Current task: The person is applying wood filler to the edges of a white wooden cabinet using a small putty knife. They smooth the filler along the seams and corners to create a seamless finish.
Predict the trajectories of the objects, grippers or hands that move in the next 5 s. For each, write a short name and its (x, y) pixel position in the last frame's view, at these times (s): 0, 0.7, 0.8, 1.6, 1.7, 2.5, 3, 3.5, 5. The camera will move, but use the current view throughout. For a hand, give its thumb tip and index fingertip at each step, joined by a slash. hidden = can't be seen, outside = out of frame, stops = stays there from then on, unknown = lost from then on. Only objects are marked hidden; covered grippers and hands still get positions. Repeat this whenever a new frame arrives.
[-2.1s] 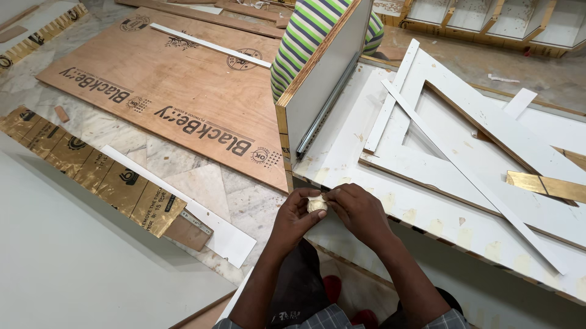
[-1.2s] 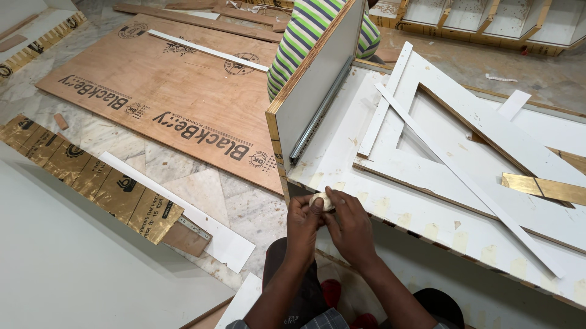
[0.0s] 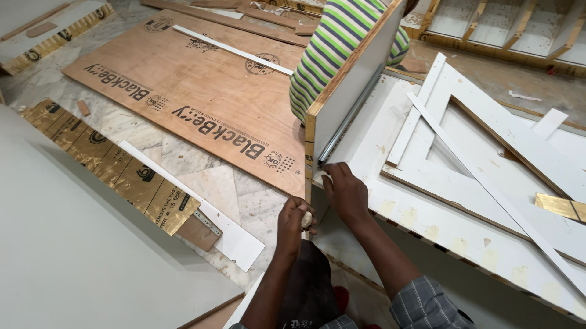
ball of cream masking tape: (307, 219) (308, 214) (309, 214) (310, 220) (310, 221) (295, 213) (289, 195) (293, 177) (295, 207)
strip of masking tape: hidden hidden hidden hidden hidden hidden hidden (305, 175) (319, 206)
left hand: (303, 206)/(307, 209) (313, 203)/(315, 206) (314, 204)/(315, 207) (316, 210)/(317, 214) (315, 210)/(317, 215) (302, 216)/(297, 198) (304, 204)/(293, 182) (301, 183)/(302, 169) (304, 205)/(303, 200)
right hand: (323, 177)/(326, 171) (320, 170)/(324, 165) (319, 171)/(322, 164) (316, 167)/(319, 164) (317, 167)/(320, 164) (316, 174)/(320, 172) (301, 180)/(304, 178) (303, 185)/(305, 177) (314, 216)/(319, 205)

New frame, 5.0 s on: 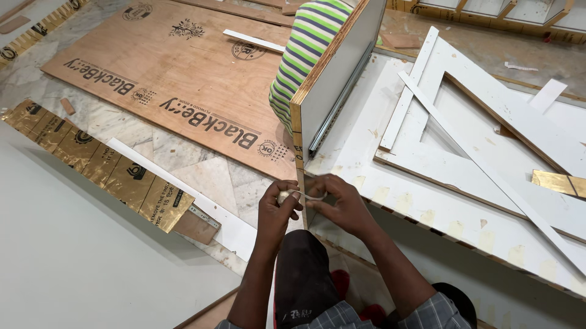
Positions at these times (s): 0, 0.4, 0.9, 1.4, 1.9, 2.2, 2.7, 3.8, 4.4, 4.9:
ball of cream masking tape: (287, 197) (305, 197) (333, 212) (327, 204) (327, 195) (332, 205) (311, 209) (301, 203) (308, 204) (289, 199)
strip of masking tape: (312, 195) (337, 182) (339, 190) hidden hidden hidden hidden hidden hidden hidden
strip of masking tape: hidden hidden hidden hidden hidden hidden hidden (319, 167) (321, 167) (309, 175)
left hand: (296, 194)/(296, 189) (312, 205)/(310, 181) (335, 224)/(313, 179) (332, 215)/(326, 186) (330, 202)/(324, 192) (334, 202)/(328, 189) (313, 199)/(319, 201) (288, 195)/(302, 190) (308, 197)/(306, 180) (287, 194)/(292, 183)
right hand: (307, 206)/(313, 194) (343, 181)/(345, 180) (341, 188)/(343, 182) (344, 206)/(339, 196) (334, 218)/(337, 190) (337, 217)/(333, 195) (324, 207)/(323, 198) (327, 160)/(327, 158) (320, 168)/(319, 164) (314, 185)/(312, 180)

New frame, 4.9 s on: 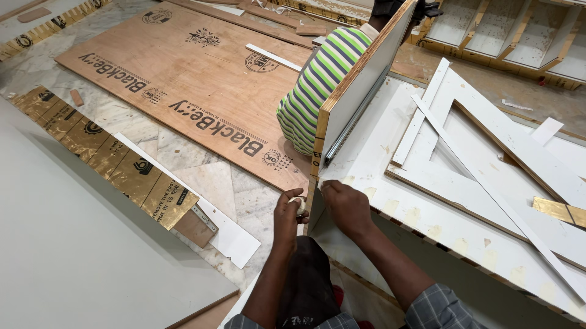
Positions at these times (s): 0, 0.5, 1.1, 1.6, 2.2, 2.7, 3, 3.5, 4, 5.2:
ball of cream masking tape: (299, 206) (290, 203) (310, 203) (308, 206) (308, 206) (322, 210) (323, 213) (336, 219) (342, 223) (318, 237)
strip of masking tape: (321, 184) (323, 182) (321, 183) (325, 195) (322, 249) (332, 216) (336, 214) (342, 219) (357, 224) hidden
left hand: (297, 200)/(302, 191) (290, 197)/(293, 191) (315, 203)/(317, 184) (311, 202)/(314, 183) (303, 202)/(310, 195) (299, 209)/(324, 200) (317, 208)/(326, 201) (327, 212)/(335, 203) (329, 215)/(330, 209) (315, 213)/(322, 224)
right hand: (325, 193)/(324, 189) (328, 183)/(327, 182) (325, 195)/(326, 191) (327, 216)/(329, 212) (320, 252)/(323, 250) (353, 215)/(350, 214) (354, 219)/(353, 217) (352, 220)/(352, 220) (352, 228)/(357, 223) (331, 211)/(329, 204)

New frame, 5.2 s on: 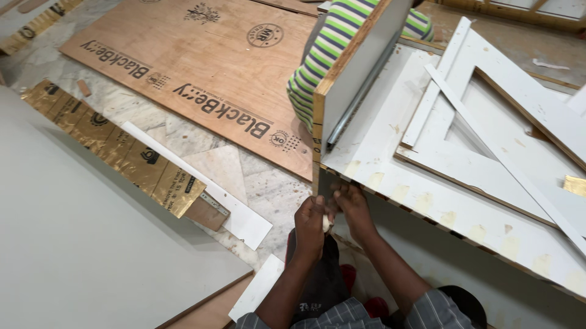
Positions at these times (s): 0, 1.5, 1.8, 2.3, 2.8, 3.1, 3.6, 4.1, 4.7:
ball of cream masking tape: (324, 223) hidden hidden hidden hidden hidden (309, 203) (310, 201) (314, 188)
left hand: (319, 198)/(328, 210) (320, 182)/(313, 158) (321, 182)/(313, 157) (321, 183)/(314, 159) (321, 185)/(315, 160) (320, 185)/(315, 160) (310, 190)/(312, 186) (305, 184)/(317, 187) (315, 170)/(319, 174)
right hand: (338, 194)/(337, 187) (332, 169)/(331, 166) (333, 166)/(333, 164) (336, 169)/(339, 163) (339, 168)/(339, 163) (339, 168)/(337, 165) (330, 172)/(325, 176) (327, 177)/(323, 181) (322, 181)/(320, 183)

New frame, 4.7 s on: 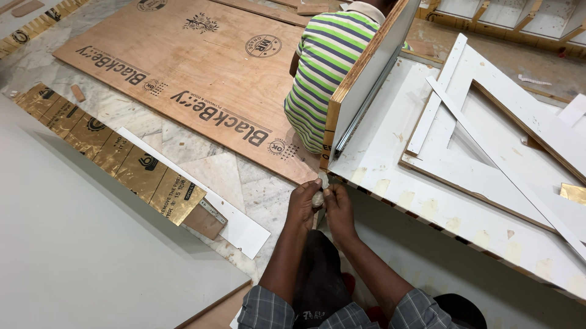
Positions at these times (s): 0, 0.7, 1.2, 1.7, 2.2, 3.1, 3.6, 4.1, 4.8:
ball of cream masking tape: (317, 198) (286, 187) (298, 226) (319, 249) (354, 263) (390, 269) (417, 272) (415, 282) (373, 247)
strip of masking tape: (323, 180) (287, 175) (304, 202) (328, 226) (371, 247) (393, 279) (413, 263) hidden hidden
left hand: (319, 180)/(322, 184) (285, 167)/(291, 173) (299, 216)/(300, 215) (316, 234)/(320, 238) (354, 246)/(361, 256) (397, 268)/(397, 267) (418, 262)/(417, 252) (419, 266)/(417, 250) (394, 250)/(388, 248)
right hand: (326, 191)/(323, 193) (287, 198)/(290, 182) (301, 213)/(303, 216) (331, 245)/(330, 242) (368, 253)/(367, 258) (391, 285)/(391, 288) (420, 288)/(424, 276) (409, 296)/(416, 274) (389, 263)/(382, 234)

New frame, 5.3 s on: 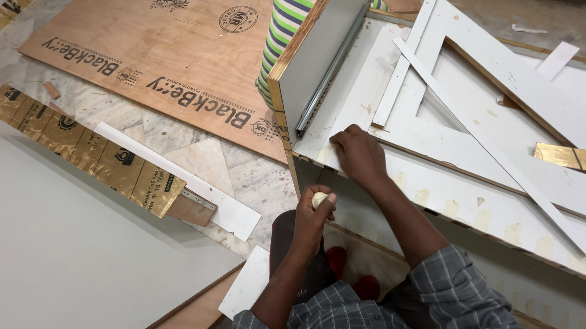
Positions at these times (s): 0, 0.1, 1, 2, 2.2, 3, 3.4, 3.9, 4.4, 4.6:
ball of cream masking tape: (320, 200) (321, 196) (315, 198) (285, 190) (294, 191) (329, 207) (327, 207) (345, 208) (347, 213) (350, 212)
strip of masking tape: (324, 153) (324, 153) (323, 156) (322, 175) (315, 219) (335, 195) (337, 200) (349, 205) hidden hidden
left hand: (332, 196)/(330, 192) (333, 198)/(327, 184) (325, 196)/(322, 187) (289, 186)/(288, 173) (284, 183)/(297, 173) (307, 202)/(333, 188) (321, 196)/(330, 187) (337, 206)/(341, 194) (331, 201)/(346, 194) (333, 201)/(340, 196)
right hand: (336, 146)/(333, 143) (333, 148)/(333, 145) (318, 155)/(327, 148) (326, 197)/(323, 191) (326, 227)/(326, 222) (360, 202)/(361, 195) (361, 208)/(363, 201) (364, 208)/(369, 203) (363, 214)/(364, 211) (361, 219)/(367, 215)

